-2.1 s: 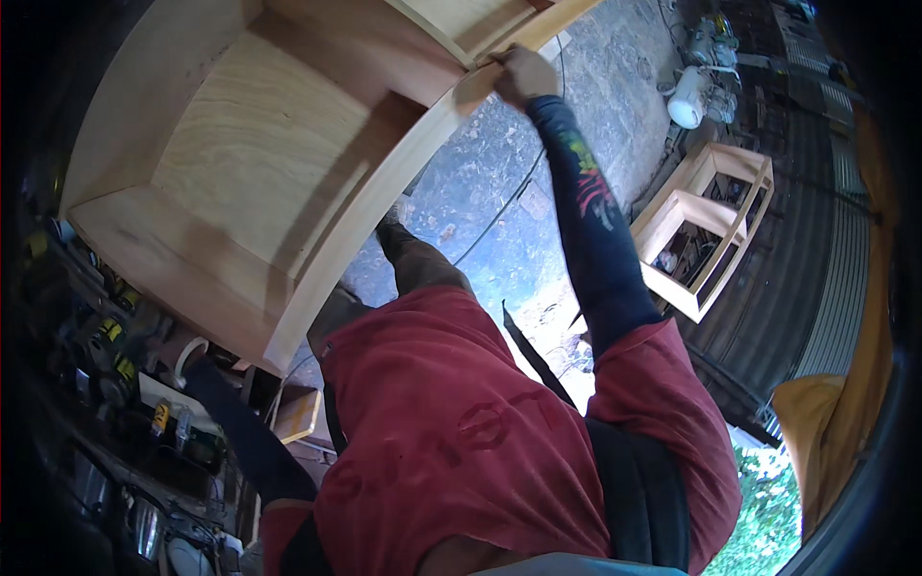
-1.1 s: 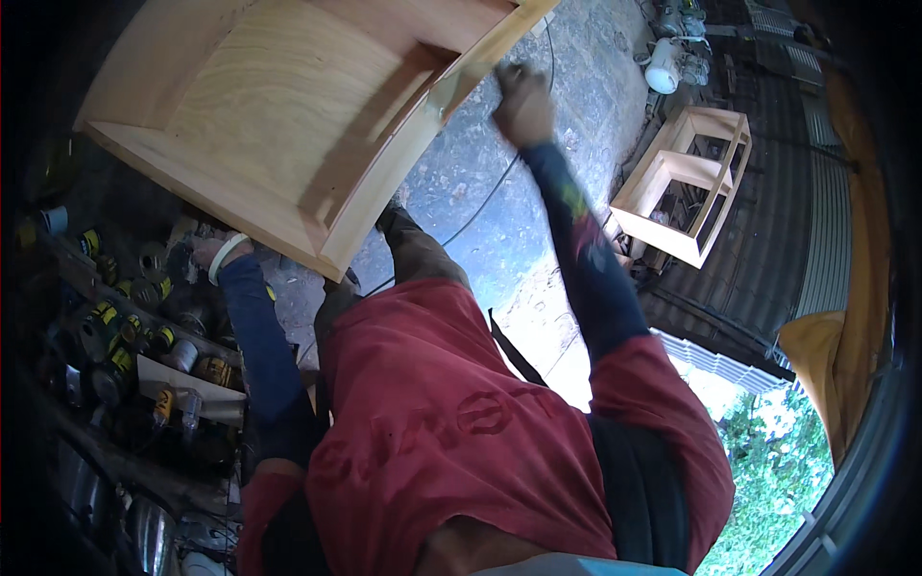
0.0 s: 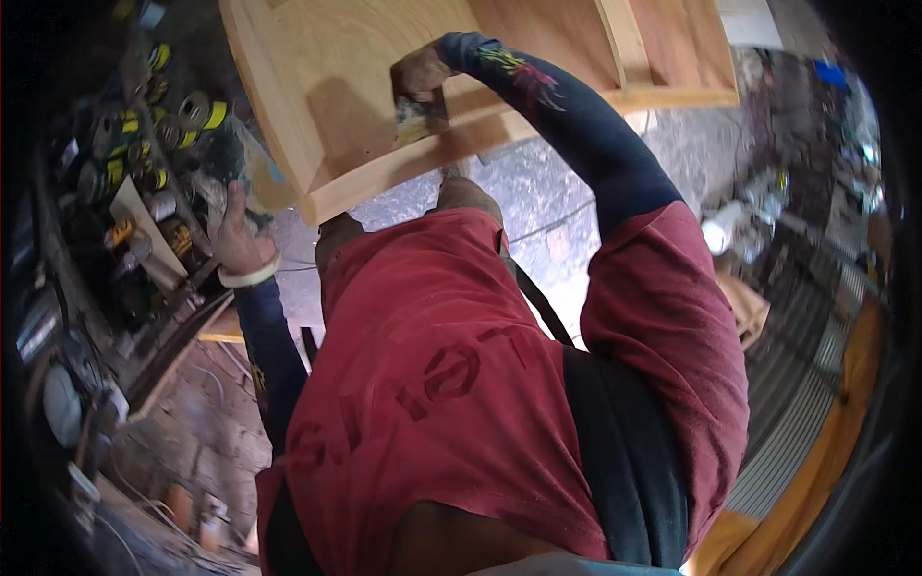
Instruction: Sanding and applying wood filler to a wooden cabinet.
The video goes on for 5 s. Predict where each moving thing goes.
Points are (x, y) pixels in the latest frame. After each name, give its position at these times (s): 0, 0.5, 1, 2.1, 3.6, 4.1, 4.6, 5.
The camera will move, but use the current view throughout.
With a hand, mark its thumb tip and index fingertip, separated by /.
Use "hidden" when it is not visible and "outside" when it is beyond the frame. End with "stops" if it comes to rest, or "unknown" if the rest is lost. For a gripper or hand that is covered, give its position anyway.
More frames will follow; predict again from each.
wide metal scraper plate with wood filler: (248, 170) (340, 48) (162, 340) (284, 238) (286, 214) (287, 250) (304, 246) (301, 252)
small dark putty scraper: (419, 112) (474, 66) (387, 122) (352, 151) (522, 78) (442, 184) (360, 169) (356, 161)
left hand: (235, 184)/(221, 164) (393, 68)/(315, 44) (168, 347)/(149, 316) (290, 239)/(287, 214) (288, 256)/(284, 243) (286, 246)/(279, 226) (305, 243)/(283, 233) (298, 253)/(283, 229)
right hand: (429, 100)/(414, 108) (497, 87)/(451, 36) (420, 141)/(375, 154) (387, 172)/(367, 184) (535, 126)/(511, 138) (467, 177)/(441, 193) (385, 169)/(359, 175) (382, 169)/(361, 182)

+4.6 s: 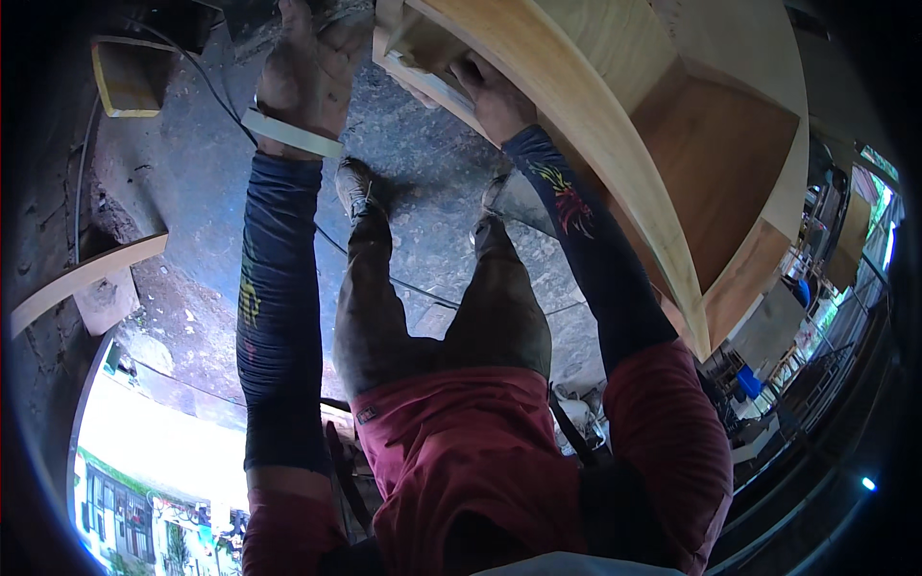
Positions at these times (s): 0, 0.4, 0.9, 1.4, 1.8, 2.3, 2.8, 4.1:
wide metal scraper plate with wood filler: (317, 12) (293, 23) (273, 36) (294, 5) (275, 15) hidden hidden hidden
small dark putty scraper: (436, 60) (451, 49) (448, 48) (489, 86) (464, 69) (554, 234) (535, 191) (570, 205)
left hand: (334, 0)/outside (292, 13)/outside (277, 25)/outside outside (285, 12)/outside unknown
right hand: (451, 93)/(429, 63) (452, 89)/(424, 69) (460, 90)/(422, 73) (516, 93)/(500, 74) (490, 90)/(476, 79) (547, 247)/(556, 233) (529, 196)/(545, 197) (554, 192)/(571, 198)

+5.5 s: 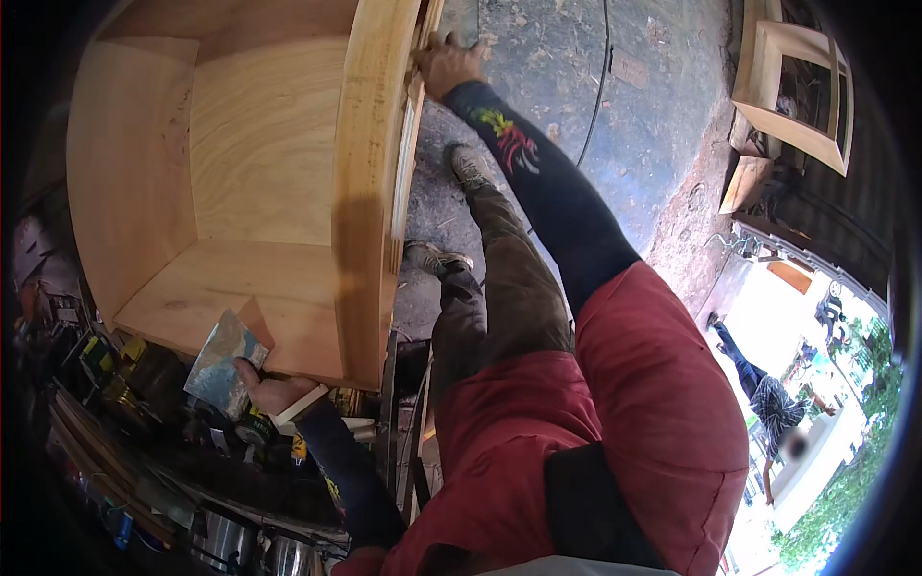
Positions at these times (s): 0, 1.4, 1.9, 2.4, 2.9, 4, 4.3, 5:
wide metal scraper plate with wood filler: (229, 360) (223, 353) (221, 356) (226, 356) (232, 353) (281, 399) (252, 379) (68, 468)
small dark putty scraper: (426, 52) (404, 211) (416, 199) (407, 254) (445, 288) (365, 184) (170, 400) outside
left hand: (232, 362)/(240, 337) (231, 354)/(236, 327) (236, 350)/(232, 332) (234, 358)/(233, 332) (249, 345)/(259, 319) (283, 387)/(278, 394) (281, 394)/(268, 402) (68, 415)/(83, 296)
right hand: (427, 60)/(425, 50) (400, 229)/(392, 207) (423, 230)/(414, 211) (408, 259)/(402, 243) (484, 295)/(421, 285) (372, 176)/(368, 177) (231, 362)/(180, 445) outside

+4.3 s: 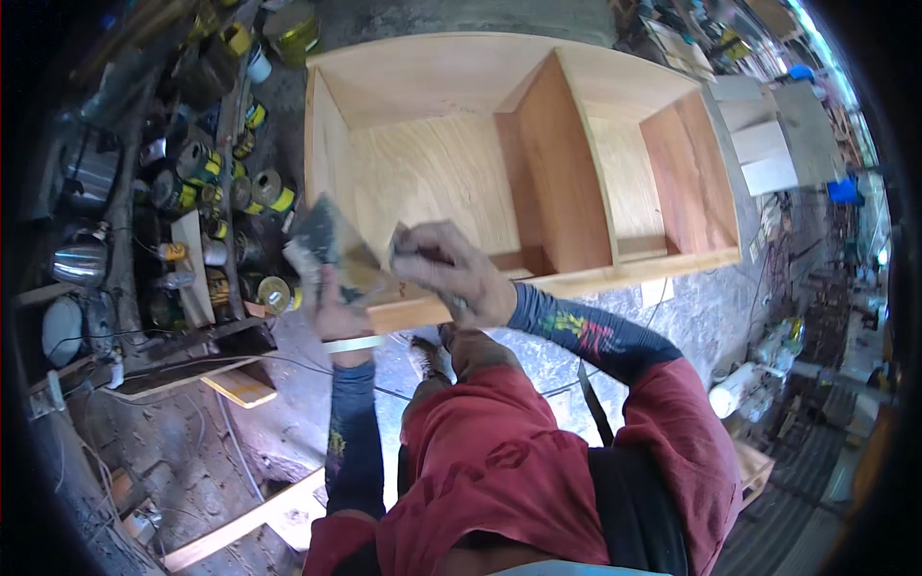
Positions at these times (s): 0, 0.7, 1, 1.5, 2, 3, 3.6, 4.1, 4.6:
wide metal scraper plate with wood filler: (331, 248) (414, 186) (576, 153) (575, 166) (559, 165) (582, 166) (589, 168) (597, 167) (604, 167)
small dark putty scraper: (402, 245) (604, 357) (660, 303) (668, 260) (662, 256) (652, 264) (606, 271) (628, 268) (602, 268)
left hand: (332, 274)/(309, 258) (451, 222)/(459, 200) (577, 180)/(576, 186) (582, 174)/(565, 170) (565, 173)/(555, 167) (589, 175)/(566, 170) (593, 175)/(566, 170) stops
right hand: (425, 283)/(392, 257) (597, 376)/(605, 348) (659, 307)/(660, 298) (663, 269)/(674, 257) (660, 259)/(659, 257) (648, 267)/(656, 258) (600, 273)/(606, 261) (620, 274)/(627, 267) (586, 275)/(595, 265)

